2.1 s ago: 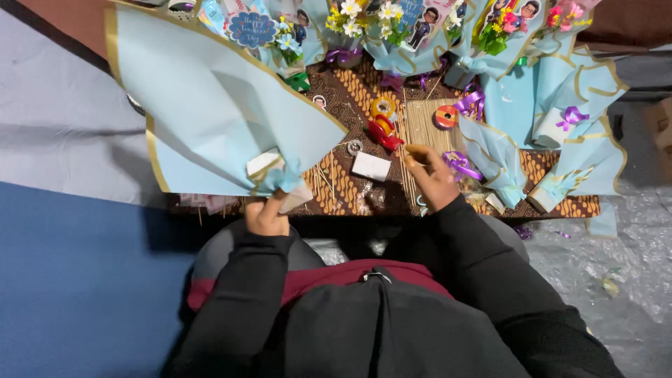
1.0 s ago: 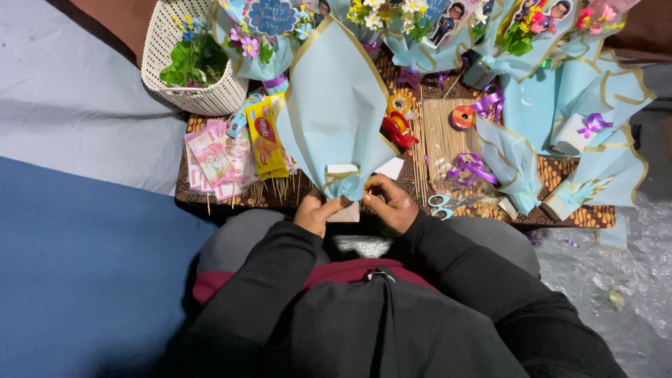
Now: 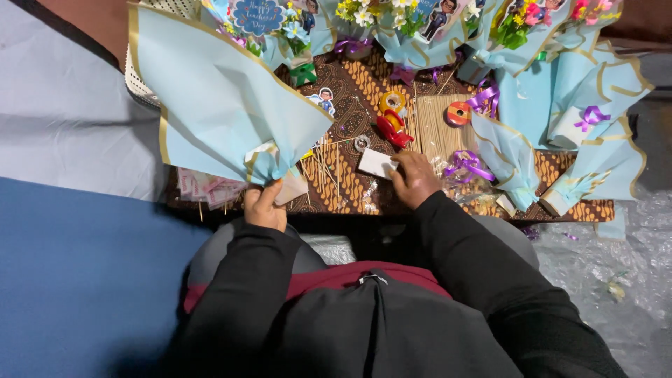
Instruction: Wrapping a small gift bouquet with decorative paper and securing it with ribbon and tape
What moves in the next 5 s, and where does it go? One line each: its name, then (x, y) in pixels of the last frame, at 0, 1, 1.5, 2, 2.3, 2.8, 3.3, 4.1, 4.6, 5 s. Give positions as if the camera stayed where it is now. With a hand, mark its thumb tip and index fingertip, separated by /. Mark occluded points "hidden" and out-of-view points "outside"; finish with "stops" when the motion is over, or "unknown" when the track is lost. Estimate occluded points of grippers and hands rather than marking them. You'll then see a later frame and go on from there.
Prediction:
light blue gold-edged paper bouquet wrap: (226, 105) (247, 109) (255, 118) (266, 126) (296, 131) (307, 129) (277, 123) (276, 121) (305, 102) (294, 102)
red tape dispenser: (394, 129) (394, 129) (351, 166) (332, 204) (336, 217) (337, 215) (334, 203) (336, 198) (385, 147) (396, 123)
white foam block: (377, 164) (391, 165) (383, 162) stops
left hand: (279, 182)/(268, 167) (289, 191)/(280, 170) (287, 190)/(291, 161) (281, 198)/(293, 177) (284, 190)/(298, 167) (307, 211)/(295, 185) (280, 204)/(288, 162) (268, 190)/(313, 175) (311, 175)/(311, 165) (321, 174)/(310, 167)
right hand: (392, 172)/(391, 158) (396, 150)/(412, 137) (370, 184)/(375, 166) (349, 221)/(347, 184) (349, 215)/(345, 199) (361, 209)/(367, 203) (377, 205)/(383, 205) (385, 183)/(382, 177) (398, 155)/(419, 118) (391, 163)/(389, 150)

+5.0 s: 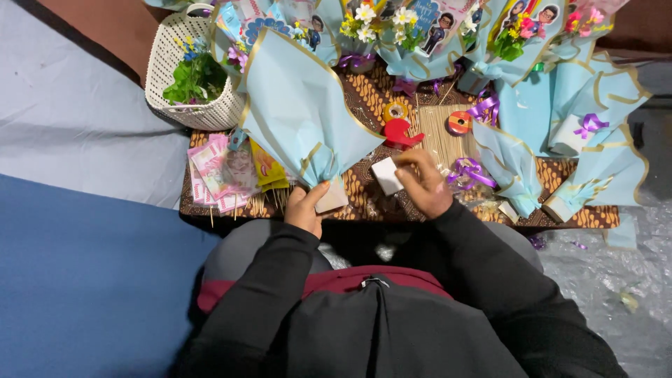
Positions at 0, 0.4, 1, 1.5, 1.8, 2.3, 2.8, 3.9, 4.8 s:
light blue gold-edged paper bouquet wrap: (302, 116) (320, 115) (316, 110) (313, 108) (312, 108) (317, 108) (307, 105) (302, 104) (289, 101)
left hand: (328, 185)/(317, 178) (346, 190)/(327, 176) (348, 192)/(336, 185) (342, 196)/(327, 179) (343, 196)/(329, 178) (344, 203)/(330, 179) (344, 202)/(336, 206) (338, 194)/(319, 178) (327, 187)/(307, 174)
right hand: (397, 174)/(394, 161) (356, 208)/(353, 205) (350, 200)/(354, 198) (348, 195)/(354, 197) (348, 194)/(355, 196) (349, 192)/(358, 198) (347, 189)/(360, 192) (345, 192)/(351, 188) (331, 183)/(340, 171)

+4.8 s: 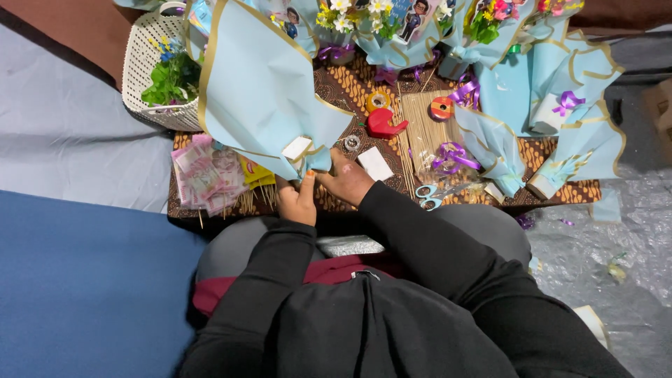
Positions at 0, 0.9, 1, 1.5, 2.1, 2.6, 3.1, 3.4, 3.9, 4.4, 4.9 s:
light blue gold-edged paper bouquet wrap: (265, 97) (248, 100) (251, 104) (276, 104) (295, 109) (308, 119) (308, 116) (301, 104) (305, 108) (301, 107) (302, 113)
left hand: (312, 182)/(291, 170) (298, 175)/(285, 162) (296, 173)/(282, 163) (308, 173)/(291, 160) (309, 177)/(307, 172) (308, 188)/(317, 174) (313, 187)/(311, 168) (312, 186)/(312, 190) (334, 196)/(315, 223) (332, 204)/(328, 208) (330, 215)/(321, 197)
right hand: (315, 177)/(324, 164) (338, 166)/(341, 161) (343, 168)/(341, 162) (326, 184)/(335, 186) (333, 186)/(339, 187) (332, 198)/(327, 178) (330, 192)/(324, 167) (335, 201)/(339, 176) (333, 191)/(336, 173) (331, 192)/(332, 181) (333, 197)/(337, 178)

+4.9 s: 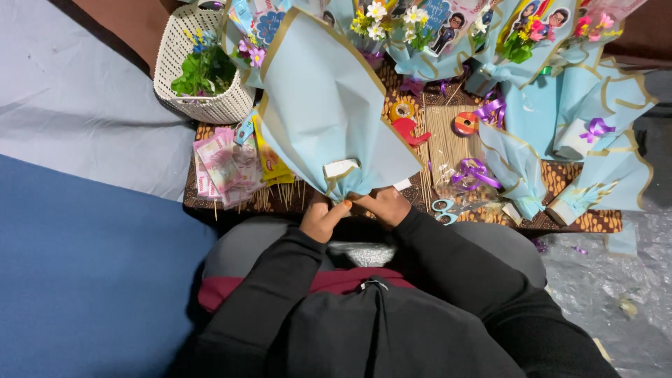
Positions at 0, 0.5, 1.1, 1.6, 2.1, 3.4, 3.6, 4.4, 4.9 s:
light blue gold-edged paper bouquet wrap: (329, 113) (342, 137) (343, 128) (346, 121) (331, 122) (230, 116) (276, 111) (287, 115) (302, 118)
white foam block: (402, 184) (402, 184) (402, 184) (402, 184) (402, 184) (402, 184) (395, 172) (405, 169) (405, 169)
left hand: (346, 216)/(338, 198) (356, 198)/(352, 209) (313, 180)/(319, 210) (312, 184)/(322, 195) (338, 199)/(317, 173) (291, 179)/(284, 179) (317, 178)/(295, 189) (316, 185)/(309, 181) (337, 185)/(316, 202)
right hand: (352, 199)/(356, 181) (355, 215)/(356, 207) (359, 209)/(370, 208) (351, 201)/(353, 201) (354, 203)/(361, 202) (429, 172)/(432, 167) (386, 184)/(396, 157) (374, 191)/(372, 178) (346, 182)/(343, 167)

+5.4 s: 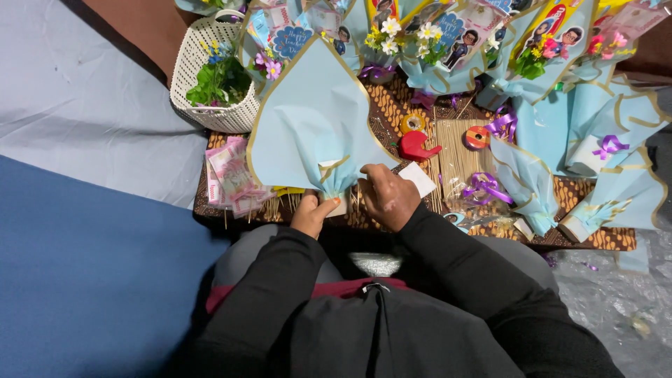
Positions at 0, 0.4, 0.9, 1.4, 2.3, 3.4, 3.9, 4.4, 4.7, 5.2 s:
left hand: (338, 200)/(335, 189) (346, 199)/(333, 212) (333, 203)/(320, 186) (333, 200)/(321, 181) (343, 203)/(339, 191) (344, 214)/(333, 192) (346, 218)/(338, 195) (348, 217)/(342, 191) (346, 207)/(345, 219) (332, 206)/(340, 198)
right hand: (366, 185)/(365, 168) (358, 195)/(349, 179) (367, 193)/(356, 178) (358, 199)/(353, 182) (347, 183)/(360, 182) (338, 199)/(352, 188) (327, 188)/(349, 182) (345, 209)/(357, 191) (349, 208)/(358, 192) (360, 193)/(365, 181)

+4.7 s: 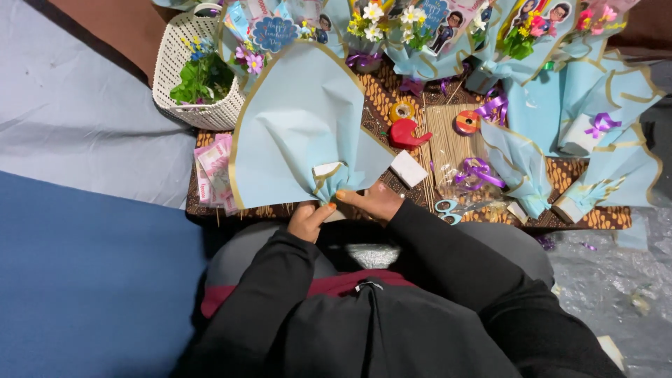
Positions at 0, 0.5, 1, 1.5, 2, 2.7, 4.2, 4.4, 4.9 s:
light blue gold-edged paper bouquet wrap: (304, 134) (300, 130) (295, 137) (260, 153) (280, 139) (293, 138) (264, 141) (259, 145) (245, 144)
red tape dispenser: (407, 133) (407, 133) (407, 133) (407, 133) (407, 133) (407, 133) (398, 135) (395, 141) (394, 141)
white foam block: (408, 168) (408, 168) (408, 168) (408, 168) (410, 161) (445, 149) (462, 144) stops
left hand: (336, 203)/(336, 215) (322, 203)/(329, 194) (327, 198)/(321, 209) (304, 212)/(302, 202) (315, 198)/(312, 207) (316, 203)/(309, 211) (296, 207)/(297, 199) (291, 210)/(295, 204) (286, 207)/(282, 204)
right hand: (339, 204)/(348, 187) (348, 188)/(354, 175) (384, 219)/(379, 204) (445, 174)/(442, 170) (413, 173)/(424, 153) (462, 153)/(464, 140) (406, 136)/(420, 124) (398, 142)/(413, 132) (396, 146)/(407, 124)

